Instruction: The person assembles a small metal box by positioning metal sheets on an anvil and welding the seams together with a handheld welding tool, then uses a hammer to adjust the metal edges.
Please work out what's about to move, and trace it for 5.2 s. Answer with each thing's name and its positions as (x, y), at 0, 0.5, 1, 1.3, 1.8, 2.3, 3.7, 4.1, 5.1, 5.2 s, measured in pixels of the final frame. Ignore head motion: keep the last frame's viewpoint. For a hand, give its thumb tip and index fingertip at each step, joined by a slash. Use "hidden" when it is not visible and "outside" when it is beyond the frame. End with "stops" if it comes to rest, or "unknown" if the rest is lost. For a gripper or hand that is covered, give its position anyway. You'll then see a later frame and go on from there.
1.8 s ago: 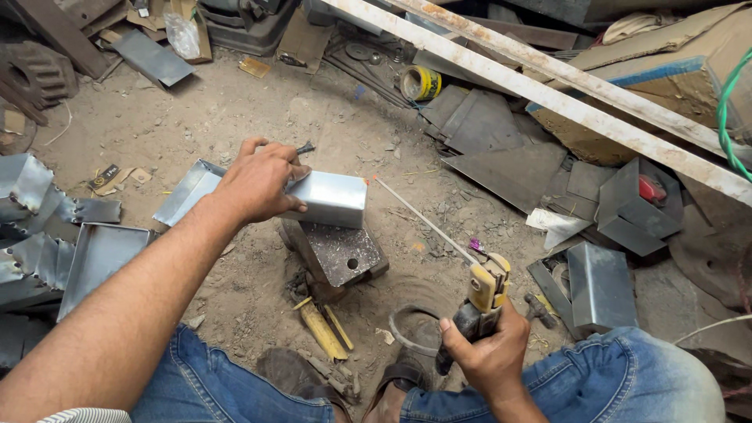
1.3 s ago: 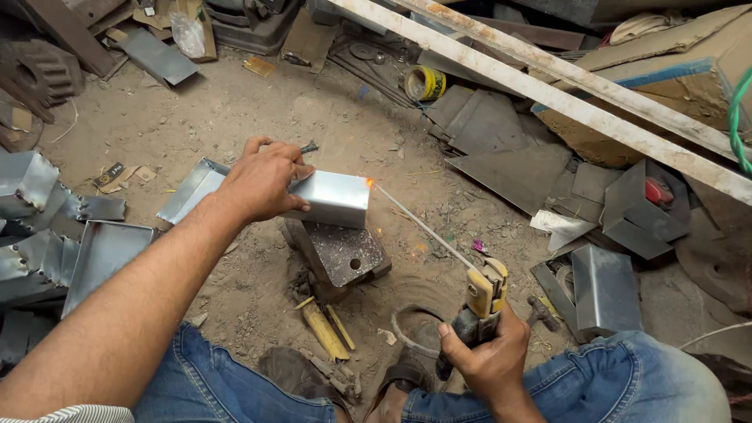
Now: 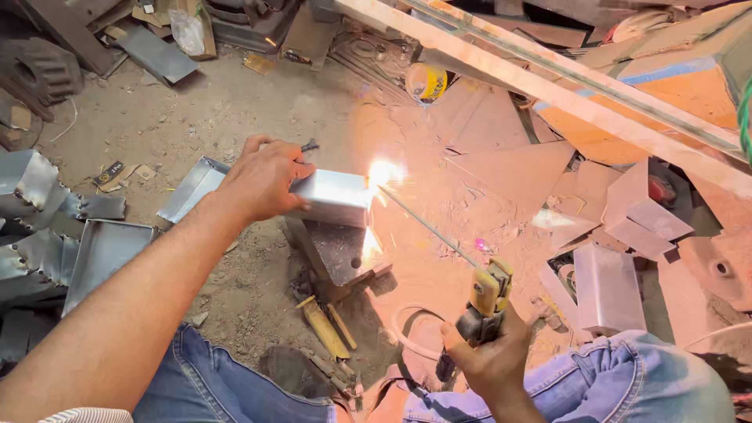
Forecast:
yellow and black welding electrode holder: (482, 315) (499, 316) (491, 322) (490, 325) (489, 325) (487, 327) (482, 326) (502, 334) (484, 342) (484, 342)
right hand: (447, 326)/(468, 317) (465, 325)/(484, 315) (459, 331)/(477, 323) (456, 336)/(473, 328) (453, 339)/(472, 331) (454, 340)/(471, 330) (447, 337)/(463, 328) (465, 345)/(481, 334) (448, 355)/(466, 350) (450, 357)/(468, 348)

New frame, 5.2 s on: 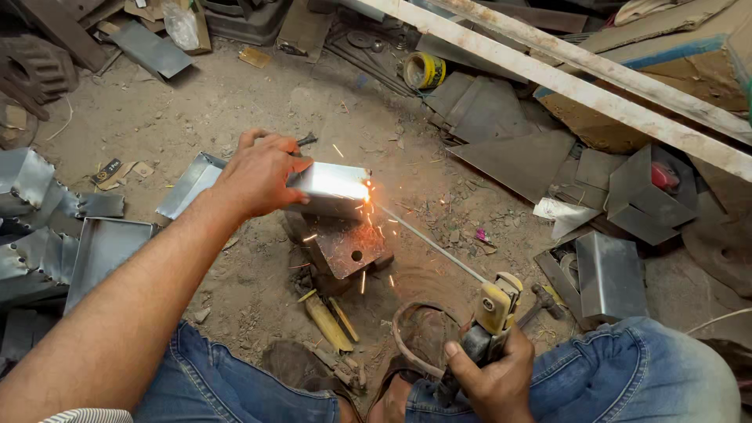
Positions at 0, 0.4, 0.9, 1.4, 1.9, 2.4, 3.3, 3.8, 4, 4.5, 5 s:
galvanized sheet-metal box: (317, 189) (318, 189) (319, 189) (319, 189) (319, 190) (319, 189) (318, 207) (315, 201) (315, 202) (319, 193) (313, 180)
yellow and black welding electrode holder: (486, 333) (487, 333) (495, 333) (487, 331) (503, 330) (507, 324) (506, 323) (507, 322) (506, 319) (514, 323) (501, 323)
left hand: (304, 203)/(309, 165) (303, 203)/(306, 168) (303, 203)/(309, 164) (312, 191)/(313, 160) (304, 204)/(309, 165) (302, 205)/(309, 161) (301, 241)/(306, 196) (310, 242)/(299, 226) (324, 201)/(313, 187) (311, 162)/(305, 165) (302, 183)/(303, 174)
right hand: (452, 348)/(470, 339) (452, 347)/(469, 341) (457, 346)/(475, 331) (452, 347)/(468, 339) (469, 337)/(487, 325) (471, 332)/(488, 322) (470, 328)/(487, 322) (471, 329)/(487, 324) (470, 327)/(488, 320) (475, 328)/(493, 320) (465, 334)/(483, 326)

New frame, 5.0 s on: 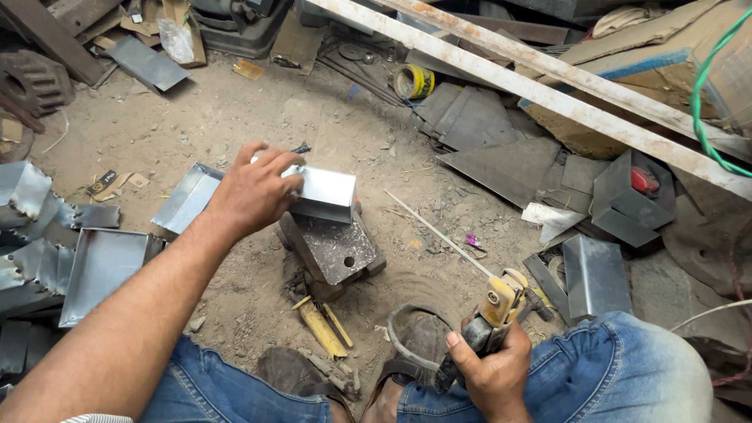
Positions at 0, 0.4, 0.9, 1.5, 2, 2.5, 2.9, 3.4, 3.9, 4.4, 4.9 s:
galvanized sheet-metal box: (305, 190) (306, 193) (308, 195) (308, 195) (310, 197) (312, 197) (321, 211) (340, 219) (338, 207) stops
yellow and black welding electrode holder: (486, 325) (471, 330) (455, 326) (481, 283) (478, 288) (472, 295) (463, 300) stops
ball-peen hammer: (529, 310) (529, 310) (529, 310) (529, 310) (529, 310) (529, 310) (529, 310) (529, 310) (529, 310) (529, 310) (501, 351)
left hand: (295, 193)/(296, 185) (288, 202)/(293, 166) (290, 199)/(295, 166) (296, 210)/(291, 165) (310, 220)/(302, 173) (312, 204)/(306, 164) (303, 188)/(300, 198) (305, 212)/(279, 213) (325, 199)/(328, 187) (320, 208)/(316, 181) (329, 198)/(326, 178)
right hand: (454, 338)/(472, 330) (441, 343)/(464, 326) (425, 340)/(450, 315) (483, 256)/(481, 267) (481, 262)/(476, 268) (473, 270)/(496, 280) (366, 268)/(376, 248) (364, 227)/(371, 217) (351, 209)/(344, 164) (528, 317)/(538, 324) (504, 329)/(519, 337)

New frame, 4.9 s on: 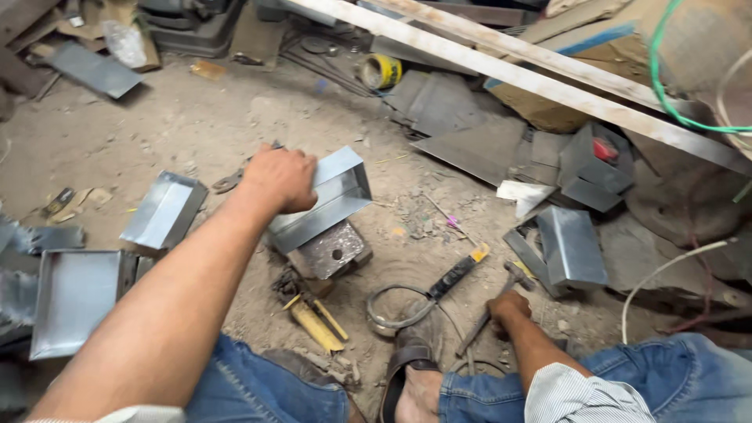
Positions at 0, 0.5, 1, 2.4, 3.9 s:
galvanized sheet-metal box: (315, 200) (309, 194) (315, 197) (330, 195) (350, 207)
ball-peen hammer: (491, 309) (477, 273) (299, 286) (422, 224) (261, 278)
left hand: (306, 192)/(300, 172) (286, 166)/(284, 168) (294, 184)/(295, 183) (318, 167)/(321, 154) (311, 228)/(300, 195)
right hand: (487, 303)/(502, 308) (496, 264)/(483, 269) (350, 286)/(362, 301) (448, 243)/(438, 261) (358, 256)/(380, 266)

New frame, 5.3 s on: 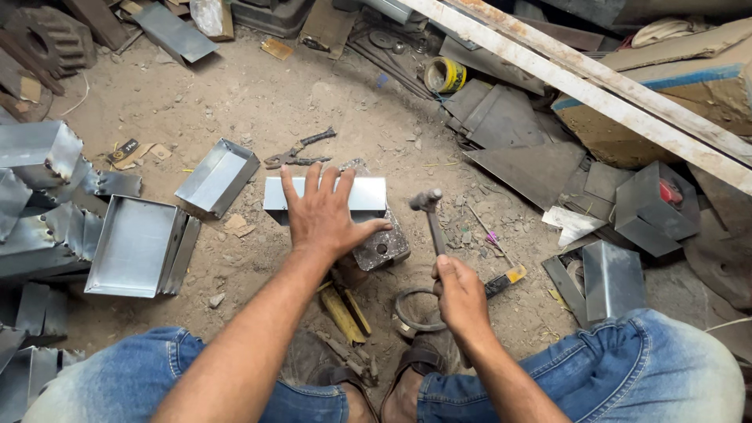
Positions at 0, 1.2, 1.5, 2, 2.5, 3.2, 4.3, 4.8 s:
galvanized sheet-metal box: (324, 199) (323, 197) (324, 201) (326, 199) (327, 188) (340, 181) stops
yellow and black welding electrode holder: (499, 283) (491, 288) (496, 295) (532, 275) (585, 298) (543, 318) (508, 313) (503, 296)
ball-peen hammer: (438, 241) (550, 307) stops
left hand: (388, 228)/(350, 168) (382, 220)/(349, 164) (381, 224)/(350, 174) (383, 218)/(350, 171) (384, 215)/(354, 164) (394, 212)/(360, 156) (396, 203)/(356, 143) (391, 206)/(357, 146)
right hand: (444, 259)/(434, 279) (502, 281)/(503, 295) (498, 278)/(492, 287) (534, 257)/(533, 265) (582, 293)/(596, 267) (490, 328)/(519, 312) (475, 332)/(506, 308) (469, 315)/(495, 295)

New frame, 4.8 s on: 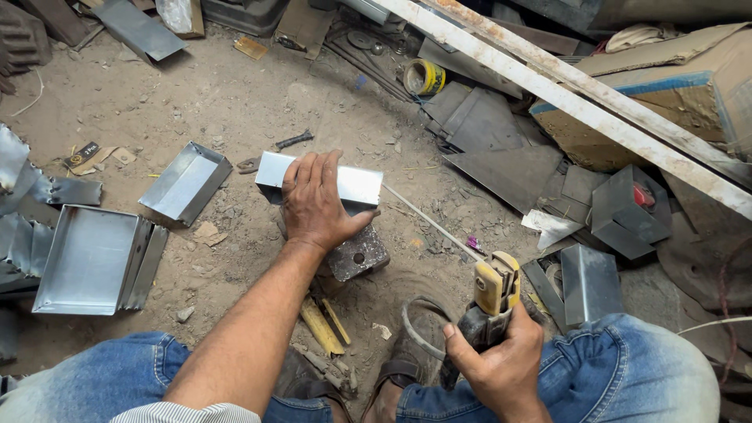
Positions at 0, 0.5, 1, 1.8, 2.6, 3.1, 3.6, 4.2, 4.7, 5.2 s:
yellow and black welding electrode holder: (485, 317) (486, 317) (504, 318) (486, 320) (503, 326) (496, 336) (494, 335) (488, 333) (493, 334) (486, 334)
left hand: (372, 212)/(335, 149) (373, 205)/(337, 150) (376, 207)/(338, 150) (371, 207)/(341, 153) (376, 210)/(339, 152) (376, 210)/(338, 152) (374, 212)/(337, 153) (338, 216)/(325, 144) (295, 188)/(290, 138) (294, 182)/(284, 134)
right hand: (451, 327)/(478, 305) (451, 331)/(477, 311) (465, 328)/(492, 311) (449, 331)/(473, 317) (464, 336)/(491, 316) (460, 349)/(488, 321) (459, 348)/(487, 324) (455, 344)/(480, 320) stops

